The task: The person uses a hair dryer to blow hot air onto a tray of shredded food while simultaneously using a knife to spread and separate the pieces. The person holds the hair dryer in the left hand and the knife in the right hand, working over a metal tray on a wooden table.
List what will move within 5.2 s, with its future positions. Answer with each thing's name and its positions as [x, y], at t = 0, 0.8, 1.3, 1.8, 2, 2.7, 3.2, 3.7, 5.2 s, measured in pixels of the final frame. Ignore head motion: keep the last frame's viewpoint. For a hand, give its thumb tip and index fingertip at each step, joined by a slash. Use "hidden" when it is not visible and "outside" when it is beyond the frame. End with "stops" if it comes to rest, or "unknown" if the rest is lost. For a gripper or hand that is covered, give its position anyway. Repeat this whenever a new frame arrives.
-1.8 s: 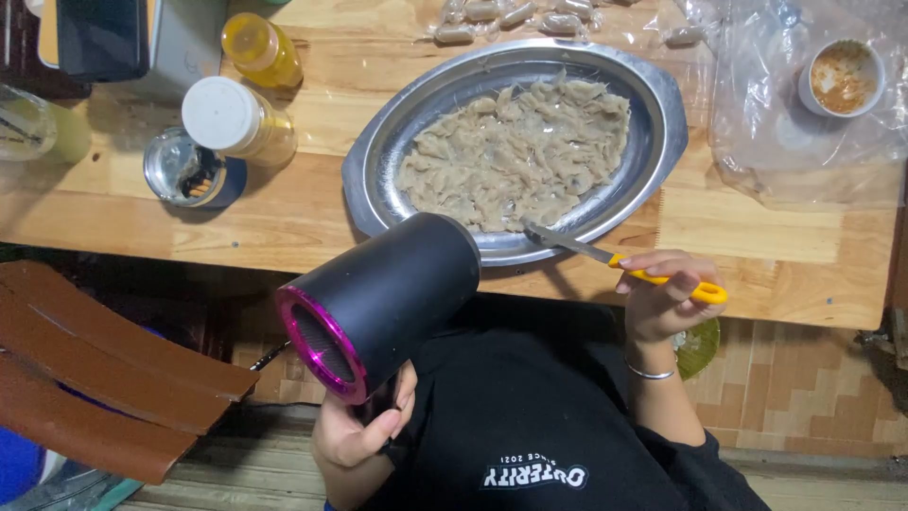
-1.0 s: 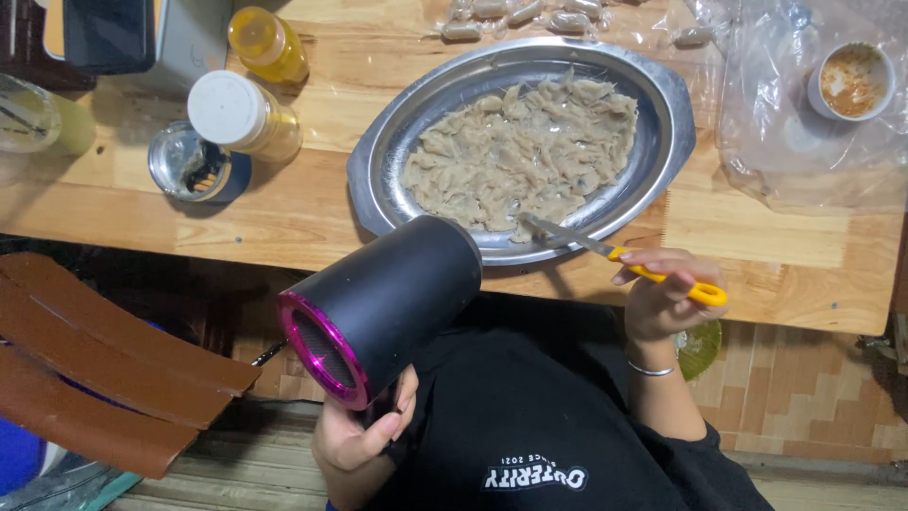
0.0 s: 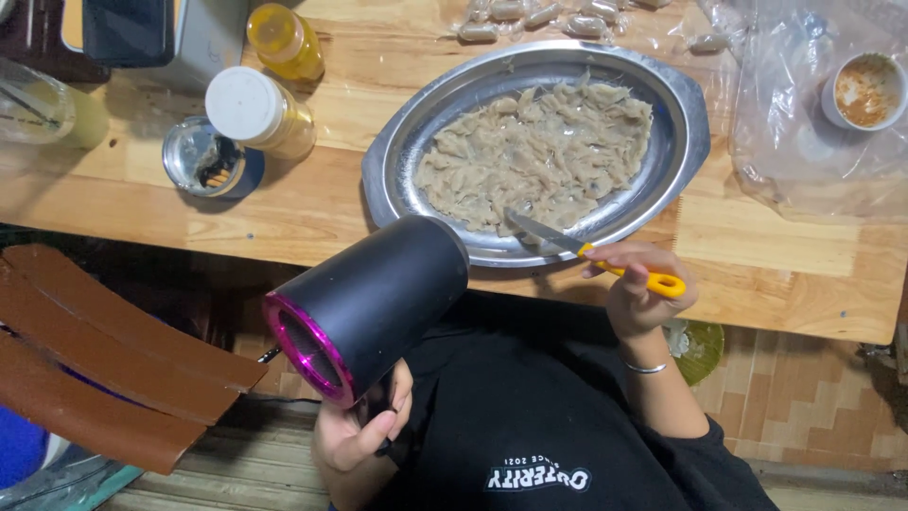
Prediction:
black and magenta hair dryer: [366, 312] [369, 286] [420, 229] [422, 210] [411, 203] [478, 172] [534, 157] [568, 188] [604, 124]
yellow-handled knife: [590, 253] [596, 220] [640, 214] [712, 189] [712, 188] [707, 191] [711, 189] [677, 169] [748, 207]
left hand: [395, 414]/[399, 391] [411, 378]/[407, 385] [432, 312]/[419, 260] [448, 294]/[431, 291] [444, 286]/[425, 281] [487, 270]/[476, 258] [528, 258]/[528, 225] [537, 304]/[546, 257] [556, 234]/[545, 193]
right hand: [637, 269]/[614, 262] [632, 241]/[618, 229] [731, 243]/[677, 233] [752, 248]/[740, 241] [753, 248]/[743, 237] [750, 251]/[736, 240] [750, 249]/[738, 238] [703, 218]/[691, 207] [791, 277]/[756, 254]

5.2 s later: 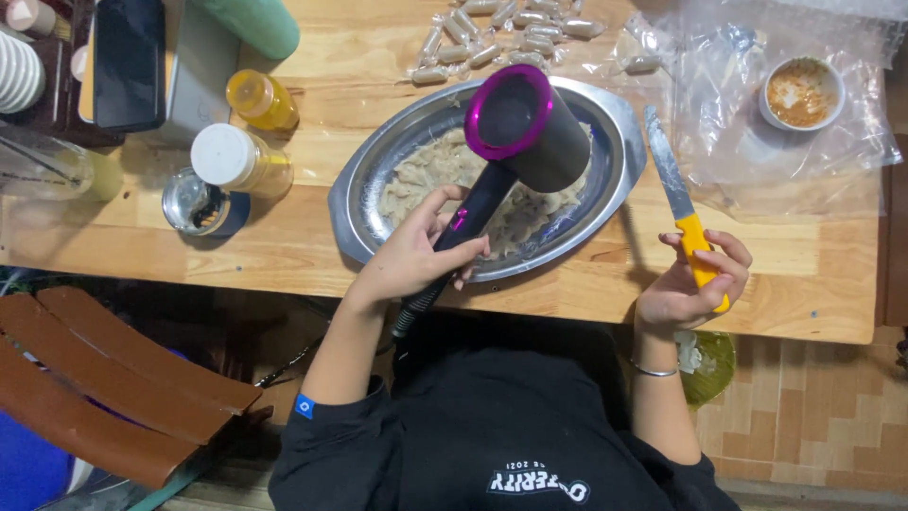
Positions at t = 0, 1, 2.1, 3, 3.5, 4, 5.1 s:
black and magenta hair dryer: [519, 145] [295, 149] [447, 177] [403, 238] [382, 161] [361, 205] [486, 133]
yellow-handled knife: [684, 210] [677, 206] [620, 207] [575, 209] stops
left hand: [486, 246]/[478, 210] [310, 243]/[318, 238] [428, 265]/[415, 221] [390, 320]/[377, 277] [377, 258]/[362, 218] [348, 294]/[331, 250] [451, 229]/[447, 187]
right hand: [730, 275]/[698, 255] [726, 268]/[696, 248] [660, 242]/[640, 233] [565, 254]/[562, 239] [645, 248]/[642, 238] [658, 252]/[625, 243] [657, 246]/[628, 236]

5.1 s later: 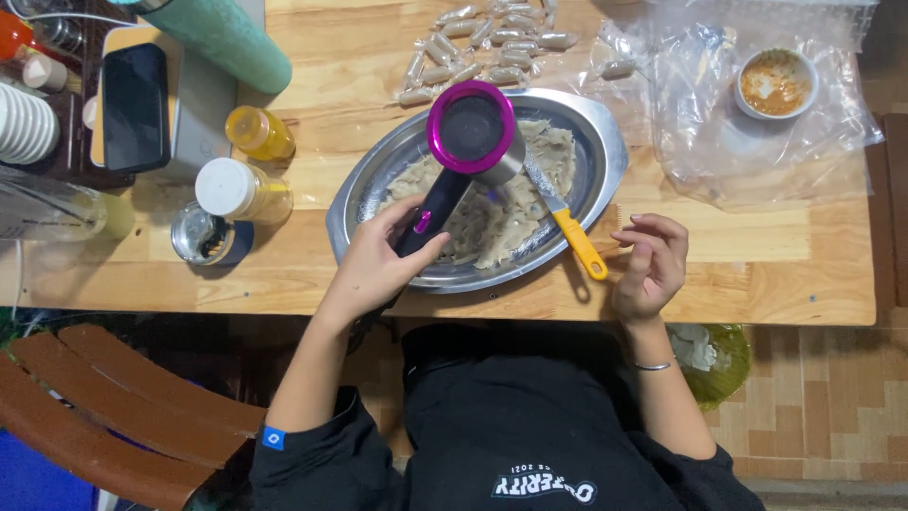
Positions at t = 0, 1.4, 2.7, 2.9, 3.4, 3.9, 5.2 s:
black and magenta hair dryer: [470, 146] [506, 122] [498, 164] [473, 177] [461, 196] stops
yellow-handled knife: [560, 212] [602, 204] [602, 214] [598, 216] [588, 234] [590, 229] [601, 224]
left hand: [442, 239]/[436, 200] [478, 217]/[470, 172] [466, 249]/[458, 205] [447, 261]/[440, 217] [440, 280]/[431, 235] [438, 285]/[429, 240] [438, 292]/[426, 243]
right hand: [645, 242]/[618, 234] [613, 248]/[611, 239] [620, 251]/[617, 243] [617, 258]/[614, 247] [616, 290]/[612, 268] [626, 257]/[618, 247] [649, 253]/[633, 243]

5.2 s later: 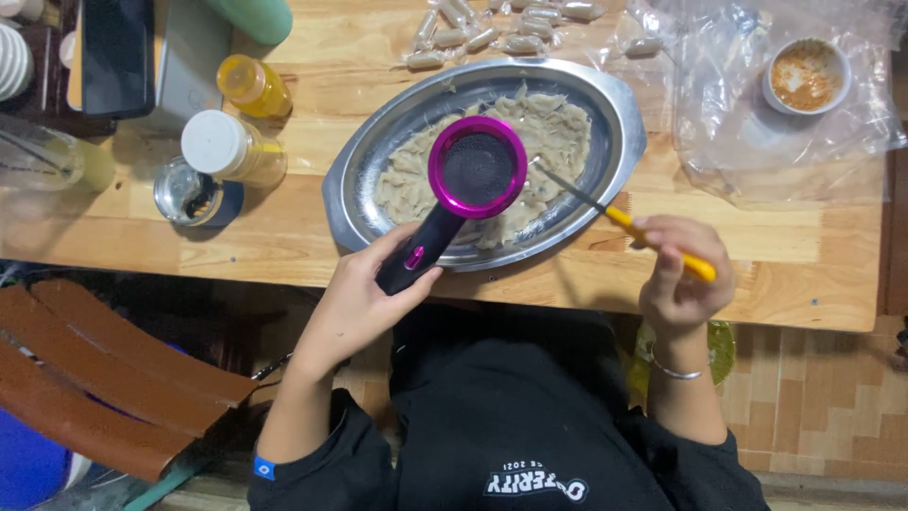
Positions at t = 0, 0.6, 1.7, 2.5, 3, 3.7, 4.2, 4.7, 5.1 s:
black and magenta hair dryer: [471, 182] [361, 166] [346, 201] [352, 224] [346, 225] [347, 227] [346, 228] stops
yellow-handled knife: [617, 216] [519, 381] [588, 225] [463, 203] [470, 191] [469, 186] [470, 188] [460, 185] [451, 188]
left hand: [440, 274]/[431, 222] [364, 262]/[346, 230] [376, 285]/[357, 262] [374, 297]/[339, 263] [368, 297]/[333, 260] [367, 300]/[335, 263] stops
right hand: [667, 249]/[649, 238] [608, 453]/[597, 463] [646, 240]/[664, 228] [465, 220]/[485, 215] [481, 203]/[501, 198] [482, 189]/[500, 185] [479, 188]/[497, 184] [473, 186]/[489, 180] [460, 194]/[473, 186]

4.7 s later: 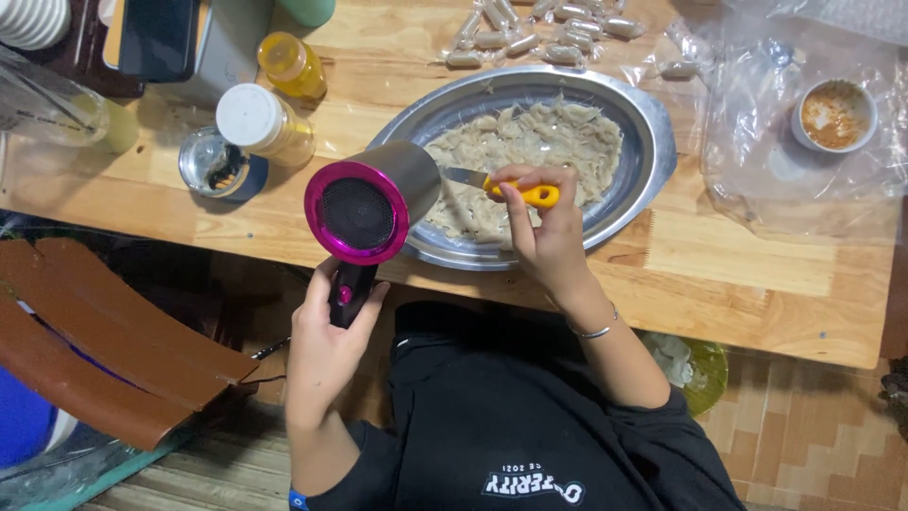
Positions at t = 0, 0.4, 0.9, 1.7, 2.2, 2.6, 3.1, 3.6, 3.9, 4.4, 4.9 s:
yellow-handled knife: [494, 185] [483, 187] [487, 179] [475, 186] [481, 181] [474, 188] [474, 181] [491, 189] [533, 218] [533, 221] [548, 231]
right hand: [506, 187]/[522, 183] [491, 194]/[506, 187] [502, 188]/[516, 184] [484, 202]/[499, 194] [498, 189]/[510, 183] [489, 194]/[503, 189] [487, 191]/[499, 182] [509, 193]/[523, 189] [559, 217]/[573, 213] [559, 220]/[571, 216] [576, 228]/[589, 227]

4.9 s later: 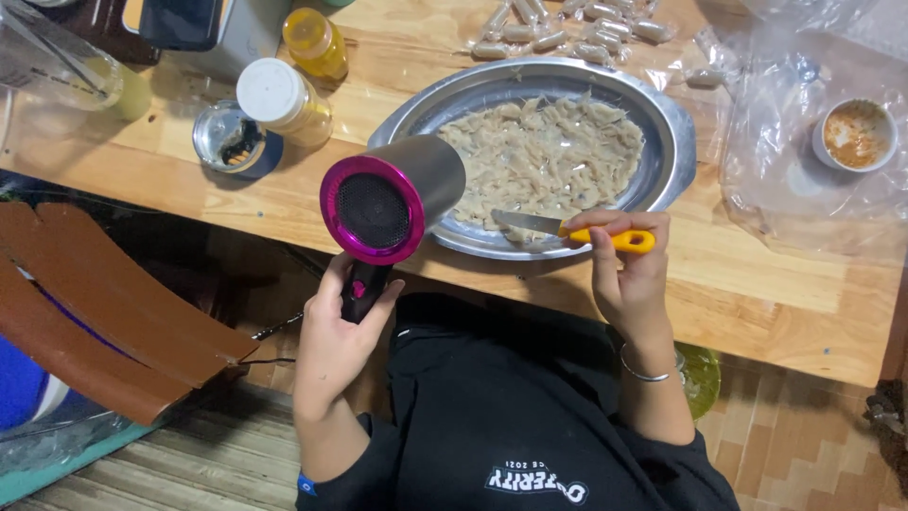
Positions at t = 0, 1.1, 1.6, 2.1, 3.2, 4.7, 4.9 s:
black and magenta hair dryer: [387, 212] [386, 211] [354, 209] [364, 215] [360, 213] [345, 220] [344, 222]
yellow-handled knife: [567, 229] [589, 230] [547, 260] [554, 247] [516, 273] [483, 239] [465, 245]
left hand: [402, 285]/[370, 244] [396, 289]/[373, 255] [372, 286]/[351, 254] [376, 289]/[358, 265] [372, 288]/[346, 260] [363, 294]/[335, 267] [362, 294]/[333, 268]
right hand: [597, 227]/[610, 227] [617, 256]/[629, 251] [570, 306]/[569, 289] [590, 304]/[575, 287] [544, 308]/[540, 299] [507, 275]/[500, 266] [475, 280]/[471, 270]

